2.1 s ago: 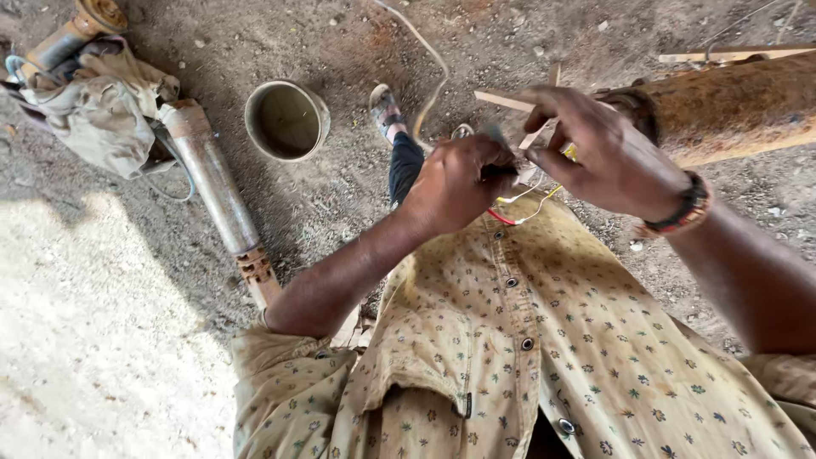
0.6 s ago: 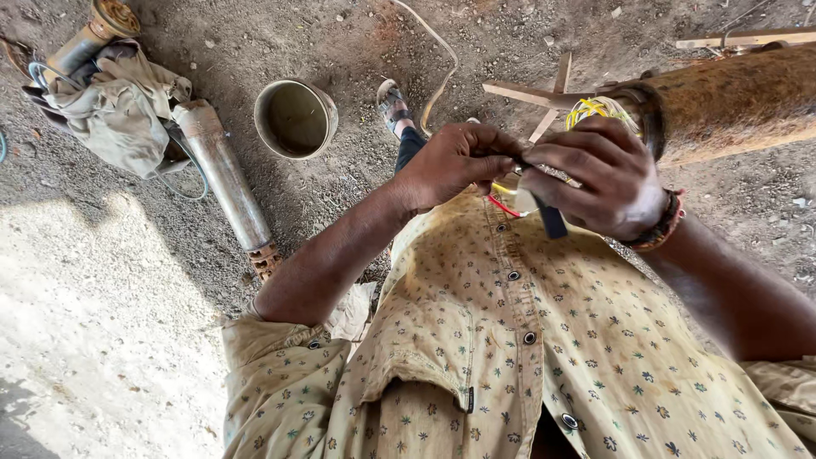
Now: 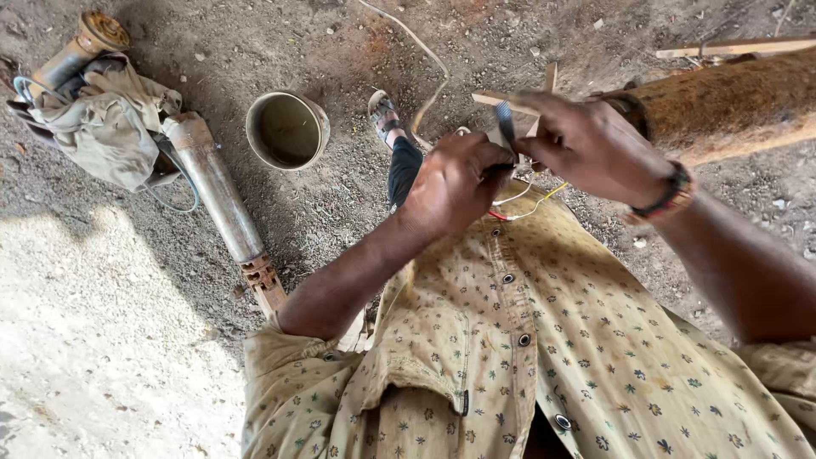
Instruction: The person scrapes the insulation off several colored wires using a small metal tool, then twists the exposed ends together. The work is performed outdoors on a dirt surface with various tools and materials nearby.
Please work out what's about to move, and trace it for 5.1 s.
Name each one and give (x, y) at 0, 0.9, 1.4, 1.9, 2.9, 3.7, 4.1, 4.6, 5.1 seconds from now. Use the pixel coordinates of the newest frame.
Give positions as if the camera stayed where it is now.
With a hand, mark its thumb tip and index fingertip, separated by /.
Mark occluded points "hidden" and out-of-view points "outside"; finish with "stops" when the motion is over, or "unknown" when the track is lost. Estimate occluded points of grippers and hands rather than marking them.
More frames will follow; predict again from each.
black insulation tape roll: (505, 122) (520, 116) (578, 178) (522, 113) (521, 187) (520, 181) (554, 123) (532, 182) (538, 117)
cable with red, yellow and white wires: (502, 207) (507, 205) (488, 203) (500, 208) (483, 206) (485, 205) (498, 202) (486, 202) (509, 198)
left hand: (510, 167)/(512, 161) (518, 161)/(519, 151) (502, 165)/(515, 159) (512, 164)/(512, 159) (502, 167)/(507, 163) (508, 171)/(514, 163) (518, 167)/(516, 154) (511, 163)/(515, 159) (526, 160)/(526, 150)
right hand: (528, 139)/(519, 110) (516, 133)/(513, 122) (543, 150)/(536, 154) (533, 136)/(527, 102) (529, 154)/(529, 120) (533, 155)/(539, 112) (537, 131)/(543, 133) (535, 149)/(539, 124) (535, 134)/(539, 133)

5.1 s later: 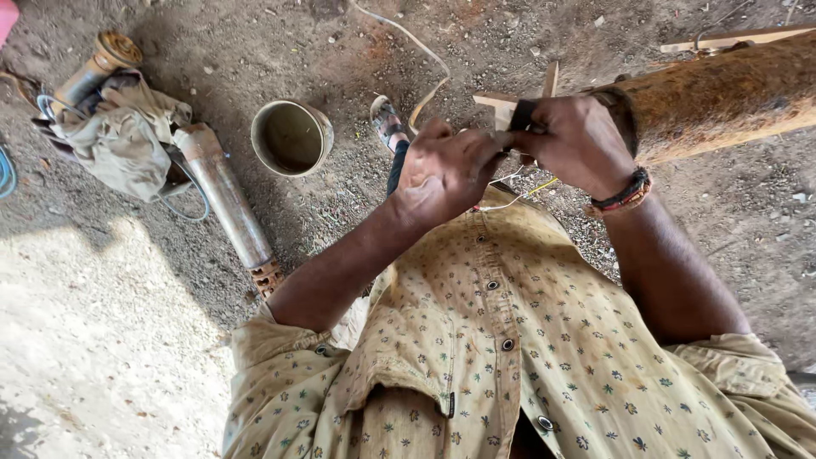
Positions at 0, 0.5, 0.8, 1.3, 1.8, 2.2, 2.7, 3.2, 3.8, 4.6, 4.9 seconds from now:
black insulation tape roll: (518, 116) (547, 162) (517, 111) (512, 185) (493, 99) (505, 185) (493, 87) (494, 165) (497, 97) (500, 182) (500, 88)
cable with red, yellow and white wires: (490, 196) (475, 200) (489, 197) (477, 202) (494, 203) (480, 202) (488, 186) (470, 183) (483, 178) (476, 179) (487, 181)
left hand: (504, 158)/(504, 149) (499, 162)/(510, 154) (507, 159)/(505, 142) (496, 159)/(508, 152) (506, 152)/(512, 138) (501, 156)/(508, 154) (497, 144)/(492, 135) (489, 143)/(498, 129) (492, 143)/(497, 122) (485, 153)/(501, 141) (494, 148)/(497, 128)
right hand: (515, 133)/(520, 132) (524, 139)/(522, 140) (512, 123)/(509, 125) (513, 147)/(512, 143) (490, 115)/(486, 119) (516, 148)/(502, 113) (486, 95)/(481, 95) (504, 126)/(485, 78) (504, 97)/(495, 93) (505, 146)/(502, 141) (503, 97)/(497, 98)

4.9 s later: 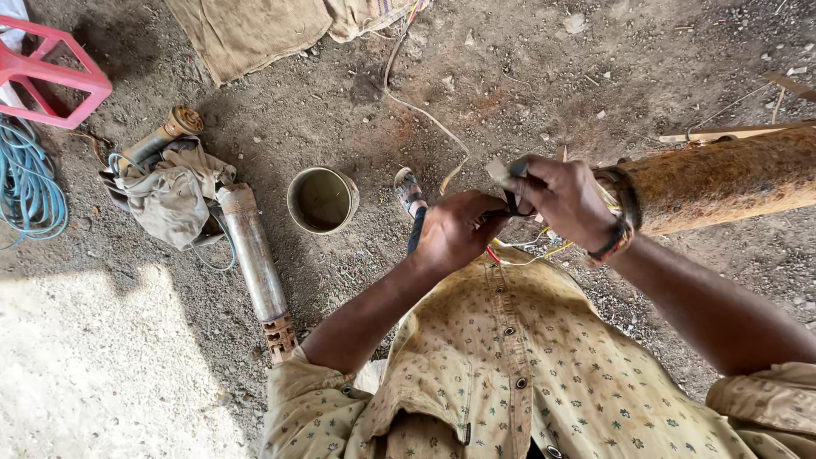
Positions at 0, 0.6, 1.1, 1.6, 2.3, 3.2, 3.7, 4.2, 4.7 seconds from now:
black insulation tape roll: (510, 172) (514, 239) (511, 163) (508, 241) (502, 170) (532, 170) (511, 255) (513, 252) (513, 175)
cable with red, yellow and white wires: (498, 249) (494, 254) (508, 256) (493, 254) (512, 252) (514, 257) (503, 260) (506, 255) (514, 249)
left hand: (505, 221)/(508, 204) (501, 233)/(513, 224) (515, 218)/(509, 206) (502, 236)/(512, 226) (515, 216)/(513, 205) (522, 233)/(524, 218) (514, 242)/(514, 237) (504, 237)/(521, 224) (517, 219)/(517, 207)
right hand: (512, 180)/(507, 180) (514, 220)/(504, 201) (505, 183)/(505, 190) (518, 229)/(504, 207) (510, 186)/(509, 191) (529, 190)/(524, 191) (533, 229)/(510, 189) (523, 223)/(506, 226) (528, 191)/(522, 199)

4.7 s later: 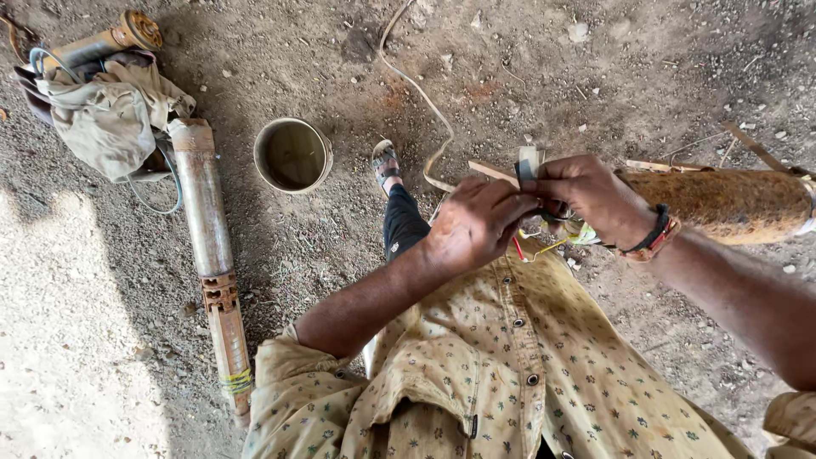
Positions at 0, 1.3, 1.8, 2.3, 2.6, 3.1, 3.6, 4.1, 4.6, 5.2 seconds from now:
black insulation tape roll: (527, 167) (585, 162) (578, 228) (624, 228) (634, 241) (620, 239) (619, 248) (478, 239) (566, 238) (569, 274)
cable with red, yellow and white wires: (520, 242) (537, 213) (518, 236) (500, 243) (501, 228) (510, 230) (518, 231) (520, 204) (535, 247) (525, 236)
left hand: (529, 212)/(533, 200) (561, 208)/(564, 199) (519, 211)/(512, 203) (505, 227)/(499, 217) (501, 187)/(497, 186) (512, 237)/(539, 195) (525, 225)/(519, 217) (527, 201)/(523, 200) (559, 236)/(560, 227) (544, 226)/(545, 212)
right hand: (539, 186)/(530, 193) (584, 156)/(598, 139) (584, 240)/(576, 235) (627, 248)/(616, 245) (630, 258)/(620, 252) (619, 260)/(609, 259) (599, 268)/(587, 260) (480, 265)/(473, 244) (556, 256)/(554, 241) (578, 266)/(582, 258)

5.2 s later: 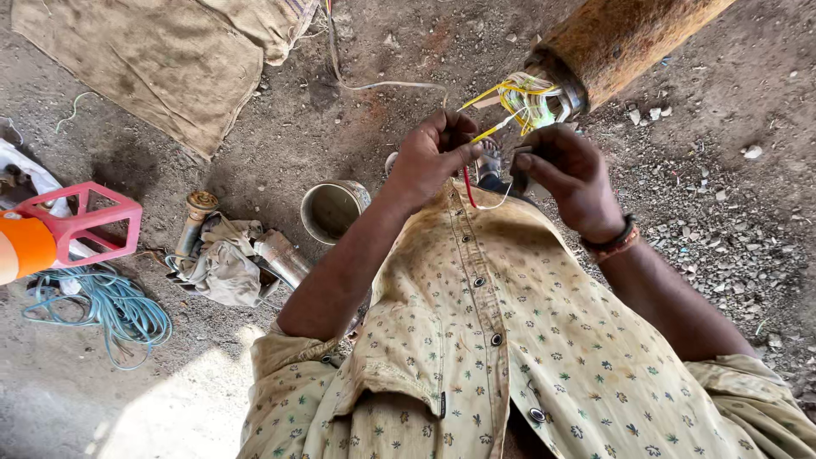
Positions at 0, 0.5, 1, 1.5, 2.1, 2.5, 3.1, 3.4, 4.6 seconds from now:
black insulation tape roll: (520, 172) (495, 165) (495, 163) (489, 163) (491, 169) (474, 102) (475, 165) (490, 152) (501, 167)
cable with red, yellow and white wires: (471, 166) (462, 168) (457, 183) (450, 179) (452, 172) (462, 180) (449, 188) (462, 186) (475, 172)
left hand: (477, 146)/(473, 132) (466, 149)/(472, 136) (471, 157)/(478, 143) (461, 154)/(472, 144) (464, 148)/(471, 137) (478, 143)/(468, 132) (470, 165)/(479, 156) (478, 159)/(486, 149) (487, 165)/(500, 152)
right hand: (521, 160)/(522, 151) (506, 157)/(509, 141) (496, 159)/(511, 151) (497, 144)/(501, 126) (496, 143)/(494, 141) (468, 104)/(469, 109) (480, 152)/(466, 126) (498, 124)/(484, 131) (497, 142)/(489, 113)

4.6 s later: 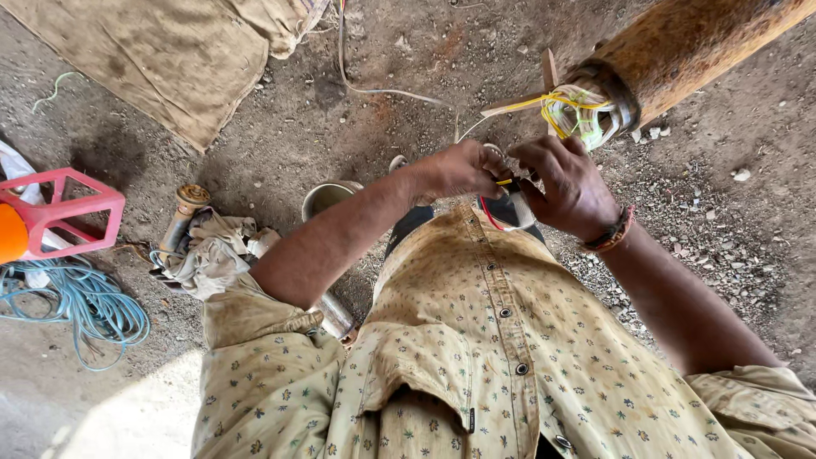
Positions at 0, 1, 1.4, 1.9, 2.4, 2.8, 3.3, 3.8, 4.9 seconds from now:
black insulation tape roll: (520, 204) (505, 204) (507, 215) (509, 153) (502, 214) (506, 162) (507, 214) (507, 211) (506, 224)
cable with red, yellow and white wires: (492, 204) (493, 217) (492, 219) (506, 226) (488, 221) (496, 215) (489, 221) (496, 224) (484, 223)
left hand: (505, 198)/(516, 186) (512, 200)/(505, 178) (514, 214)/(521, 201) (519, 205)/(522, 194) (499, 213)/(508, 195) (508, 198)/(503, 181) (500, 207)/(501, 199) (505, 210)/(508, 197) (487, 213)/(496, 202)
right hand: (517, 178)/(514, 154) (524, 178)/(517, 132) (515, 208)/(515, 201) (514, 172)/(515, 171) (503, 213)/(500, 196) (515, 169)/(512, 163) (510, 192)/(506, 159) (507, 190)/(504, 185) (508, 216)/(503, 212)

